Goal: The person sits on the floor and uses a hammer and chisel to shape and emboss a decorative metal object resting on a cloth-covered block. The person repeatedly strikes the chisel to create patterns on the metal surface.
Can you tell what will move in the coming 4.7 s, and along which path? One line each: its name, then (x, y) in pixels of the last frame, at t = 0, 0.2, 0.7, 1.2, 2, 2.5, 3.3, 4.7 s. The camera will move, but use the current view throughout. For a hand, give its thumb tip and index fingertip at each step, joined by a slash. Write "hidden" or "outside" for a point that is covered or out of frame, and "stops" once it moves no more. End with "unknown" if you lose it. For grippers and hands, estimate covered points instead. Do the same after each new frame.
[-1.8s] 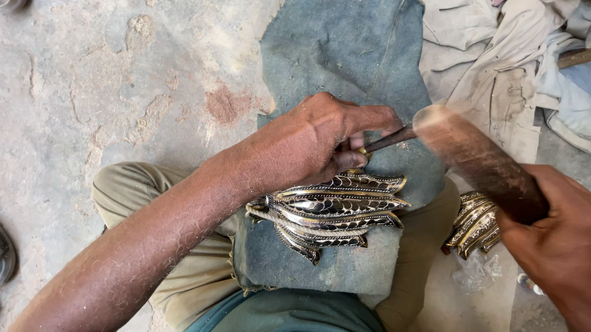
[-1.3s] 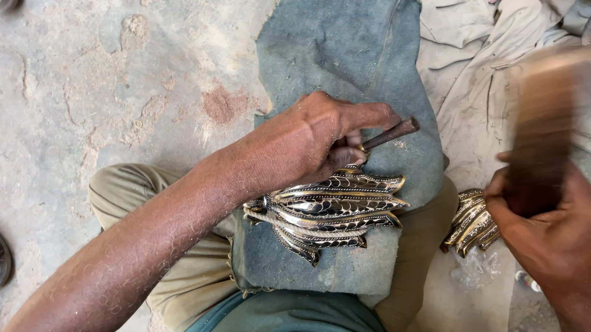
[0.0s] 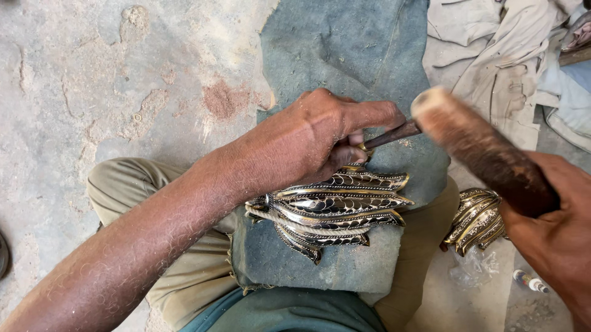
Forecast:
dark metal chisel: (392, 136) (393, 131) (385, 134) (389, 133) (389, 132) (384, 131) stops
wooden mallet stick: (488, 152) (491, 150) (525, 134) (512, 140) (539, 131) (503, 135) (488, 139) (500, 149)
left hand: (364, 150)/(404, 126) (365, 153)/(403, 120) (359, 153)/(396, 117) (356, 156)/(399, 118) (356, 155)/(391, 119) (357, 153)/(391, 115) (349, 153)/(387, 116) (349, 153)/(383, 119)
right hand: (497, 197)/(504, 168) (495, 195)/(496, 173) (495, 194)/(514, 178) (491, 196)/(508, 183) (497, 191)/(514, 167) (494, 192)/(509, 180) (493, 191)/(503, 180) (496, 190)/(508, 170)

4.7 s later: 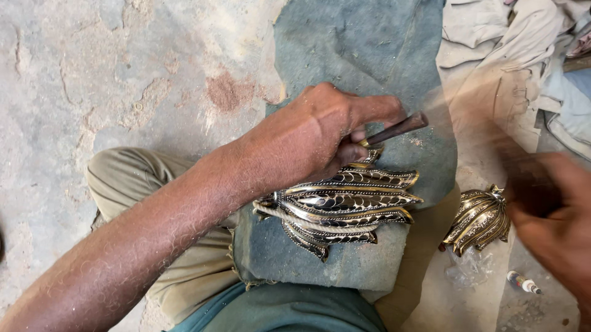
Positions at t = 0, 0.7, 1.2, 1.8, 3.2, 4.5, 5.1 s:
dark metal chisel: (396, 130) (398, 116) (395, 125) (396, 126) (401, 122) (409, 119) (404, 117)
wooden mallet stick: (506, 152) (563, 193) (577, 127) (565, 195) (521, 139) (582, 141) (543, 132)
left hand: (360, 151)/(399, 119) (366, 147)/(401, 104) (369, 154)/(402, 110) (365, 154)/(403, 109) (377, 150)/(407, 106) (386, 150)/(407, 113) (383, 146)/(399, 119)
right hand: (501, 194)/(513, 174) (511, 191)/(545, 166) (509, 188)/(534, 158) (523, 184)/(564, 146) (516, 199)/(529, 178) (514, 199)/(521, 196) (550, 200)/(544, 207)

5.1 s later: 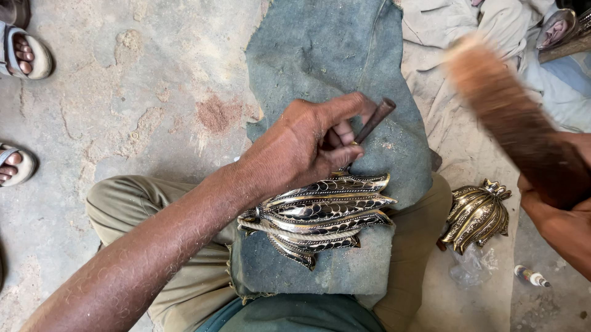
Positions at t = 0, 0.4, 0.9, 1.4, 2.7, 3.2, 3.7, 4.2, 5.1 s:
wooden mallet stick: (519, 124) (547, 113) (576, 178) (495, 142) (501, 131) (566, 110) (569, 167) (517, 113) (538, 107)
left hand: (358, 151)/(368, 125) (359, 152)/(382, 114) (364, 151)/(384, 114) (363, 151)/(387, 116) (364, 158)/(386, 118) (360, 159)/(377, 124) (359, 159)/(374, 125) (359, 161)/(379, 122) (364, 159)/(382, 116)
right hand: (535, 190)/(530, 197) (528, 184)/(526, 176) (534, 180)/(530, 170) (532, 186)/(532, 163) (520, 183)/(525, 171) (531, 180)/(535, 175) (529, 170)/(552, 130) (521, 183)/(526, 164) (536, 191)/(525, 162)

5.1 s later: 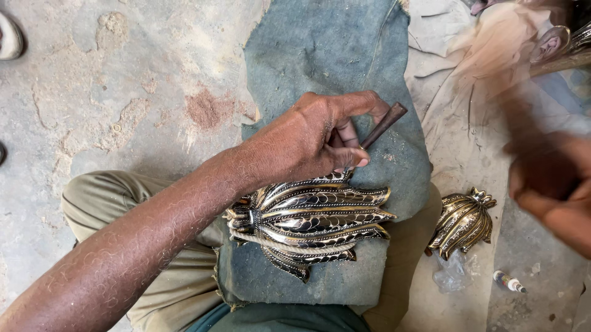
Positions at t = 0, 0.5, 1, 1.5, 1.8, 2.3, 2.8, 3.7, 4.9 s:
dark metal chisel: (382, 127) (385, 128) (385, 135) (383, 137) (381, 136) (378, 138) (388, 139) (252, 89) (375, 122)
wooden mallet stick: (526, 120) (565, 135) (521, 139) (500, 156) (565, 141) (495, 146) (544, 206) (470, 237) (445, 196)
left hand: (369, 161)/(389, 120) (369, 160)/(390, 121) (362, 162)/(385, 125) (359, 165)/(383, 127) (366, 162)/(389, 123) (364, 164)/(387, 119) (368, 165)/(395, 119) (262, 120)/(258, 93) (353, 149)/(378, 112)
right hand: (521, 199)/(512, 171) (521, 195)/(539, 174) (509, 207)/(523, 192) (511, 203)/(523, 181) (510, 197)/(523, 182) (510, 201)/(518, 179) (508, 210)/(515, 206) (456, 223)/(462, 208) (424, 217)/(432, 193)

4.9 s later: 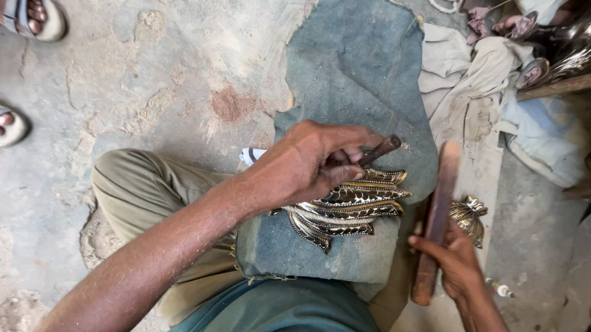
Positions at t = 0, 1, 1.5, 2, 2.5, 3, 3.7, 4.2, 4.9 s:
dark metal chisel: (378, 152) (387, 177) (389, 178) (386, 180) (387, 178) (383, 178) (387, 177) (384, 173) (383, 173)
wooden mallet stick: (436, 223) (476, 215) (461, 217) (492, 214) (451, 215) (485, 211) (514, 213) (453, 201) (511, 195)
left hand: (356, 175)/(381, 143) (367, 185)/(400, 167) (365, 187)/(398, 172) (359, 191)/(397, 173) (362, 191)/(395, 173) (362, 188)/(397, 172) (357, 187)/(396, 169) (357, 187)/(392, 164) (356, 184)/(389, 162)
right hand: (415, 242)/(423, 219) (449, 264)/(471, 241) (447, 257)/(470, 243) (444, 258)/(464, 240) (444, 255)/(462, 238) (442, 252)/(465, 240) (443, 238)/(460, 234) (441, 245)/(460, 233) (445, 240)/(463, 229)

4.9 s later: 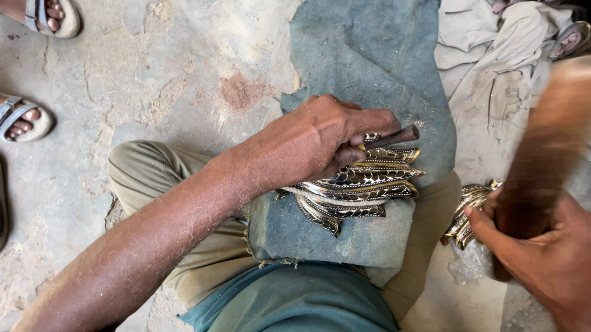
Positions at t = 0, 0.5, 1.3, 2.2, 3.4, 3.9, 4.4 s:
dark metal chisel: (392, 139) (387, 137) (387, 135) (383, 142) (387, 150) (304, 70) (274, 119)
wooden mallet stick: (545, 161) (470, 171) (473, 166) (472, 174) (505, 186) (555, 285) (522, 214)
left hand: (362, 154)/(399, 127) (360, 154)/(397, 123) (357, 153)/(395, 124) (357, 158)/(396, 130) (357, 158)/(394, 141) (292, 120)/(291, 73) (275, 143)/(272, 113)
right hand: (465, 215)/(486, 202) (464, 215)/(485, 203) (464, 217)/(485, 205) (467, 225)/(486, 205) (467, 227)/(492, 213) (470, 264)/(499, 242) (401, 209)/(417, 203)

